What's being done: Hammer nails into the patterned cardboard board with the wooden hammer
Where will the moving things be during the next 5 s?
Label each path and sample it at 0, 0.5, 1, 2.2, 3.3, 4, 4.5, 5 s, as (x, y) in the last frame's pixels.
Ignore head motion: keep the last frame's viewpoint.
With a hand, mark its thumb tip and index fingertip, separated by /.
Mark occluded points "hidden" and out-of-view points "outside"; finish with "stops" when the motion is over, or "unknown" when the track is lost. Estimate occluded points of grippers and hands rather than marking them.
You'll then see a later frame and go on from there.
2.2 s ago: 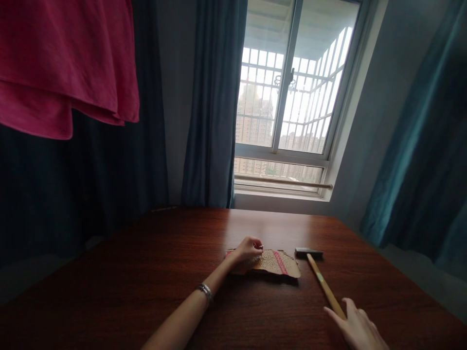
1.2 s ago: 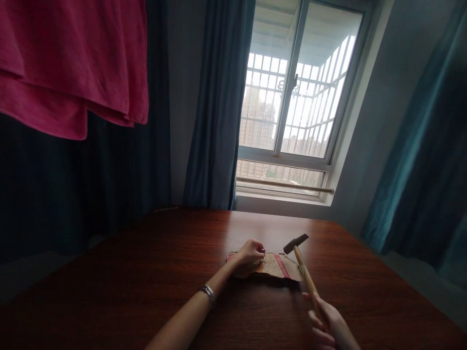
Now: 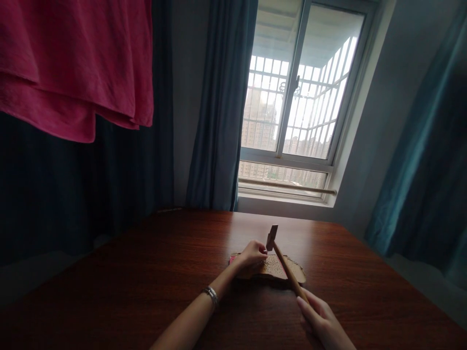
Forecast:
wooden-handled hammer: (287, 269) (287, 268) (286, 270) (291, 269) (289, 267) (287, 270) (297, 266) (294, 274)
left hand: (265, 257)/(266, 258) (265, 258)/(266, 259) (264, 257)/(265, 259) (265, 258)/(264, 260) (265, 258)/(265, 260) (264, 259)/(265, 260) (264, 242)/(265, 239) (262, 258)/(262, 249)
right hand: (297, 297)/(288, 291) (295, 298)/(289, 294) (295, 297)/(288, 291) (298, 297)/(291, 291) (297, 298)/(290, 289) (296, 299)/(288, 291) (306, 296)/(298, 287) (303, 303)/(295, 292)

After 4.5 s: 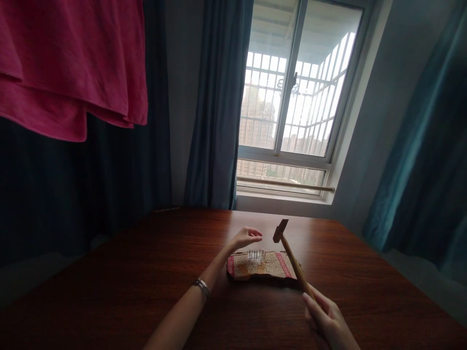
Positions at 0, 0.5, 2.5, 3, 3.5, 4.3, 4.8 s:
wooden-handled hammer: (295, 263) (292, 271) (285, 273) (289, 270) (289, 264) (195, 293) (158, 281)
left hand: (262, 240)/(263, 237) (260, 256)/(260, 247) (267, 257)/(265, 256) (266, 258)/(266, 253) (258, 232)/(257, 240) (203, 273)/(194, 282) (176, 259)/(164, 269)
right hand: (303, 294)/(295, 285) (300, 300)/(293, 289) (292, 302)/(285, 290) (298, 301)/(289, 289) (286, 302)/(287, 273) outside/(200, 314) outside/(212, 343)

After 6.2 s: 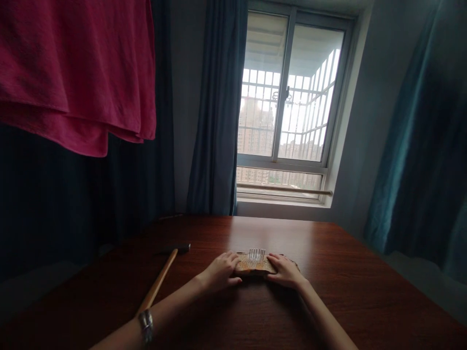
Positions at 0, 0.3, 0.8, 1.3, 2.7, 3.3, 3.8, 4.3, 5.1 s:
patterned cardboard board with nails: (259, 263) (261, 263) (261, 263) (260, 262) (263, 255) (263, 258) (316, 255) (360, 272) (326, 264)
left hand: (239, 279)/(239, 263) (248, 272)/(248, 268) (248, 268)/(249, 269) (247, 267)/(249, 267) (250, 258)/(251, 261) (252, 261)/(252, 263) (254, 269)/(254, 265) (252, 268)/(250, 270) (252, 269)/(251, 271)
right hand: (269, 278)/(267, 256) (268, 278)/(267, 256) (270, 274)/(267, 257) (270, 266)/(265, 266) (271, 262)/(266, 257) (271, 265)/(265, 259) (326, 263)/(318, 256) (365, 281)/(357, 278) unknown

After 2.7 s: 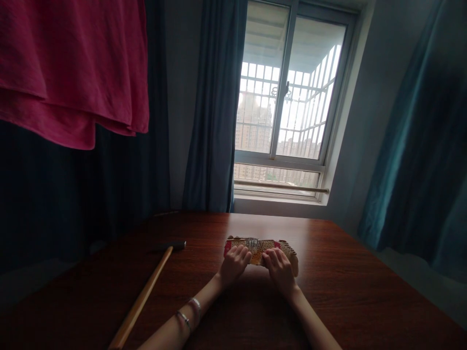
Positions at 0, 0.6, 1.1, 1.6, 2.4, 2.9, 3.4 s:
patterned cardboard board with nails: (260, 253) (260, 256) (313, 252) (356, 268) (322, 261) (304, 256) (241, 256)
left hand: (246, 256)/(247, 259) (248, 259)/(249, 261) (251, 266)/(251, 263) (249, 266)/(247, 268) (249, 267)/(247, 269) (234, 254)/(234, 259) (208, 254)/(209, 245)
right hand: (268, 260)/(263, 255) (268, 262)/(262, 257) (323, 260)/(314, 254) (360, 278)/(352, 275) unknown

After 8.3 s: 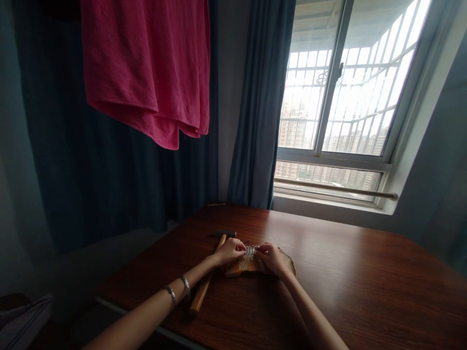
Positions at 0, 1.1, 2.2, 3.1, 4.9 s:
left hand: (246, 252)/(247, 252) (247, 250)/(247, 253) (247, 243)/(246, 249) (240, 240)/(241, 240) (253, 253)/(254, 253)

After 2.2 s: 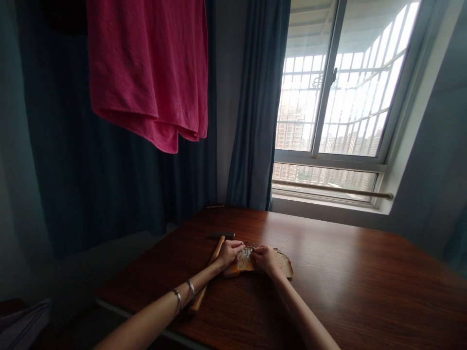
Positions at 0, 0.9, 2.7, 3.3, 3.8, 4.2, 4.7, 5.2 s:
left hand: (245, 243)/(244, 250) (238, 241)/(239, 241) (251, 254)/(252, 254) (250, 253)/(252, 255) (253, 251)/(253, 255) (253, 249)/(252, 254) stops
right hand: (253, 252)/(252, 260) (254, 253)/(254, 260) (255, 250)/(251, 250) (253, 240)/(250, 242) unknown

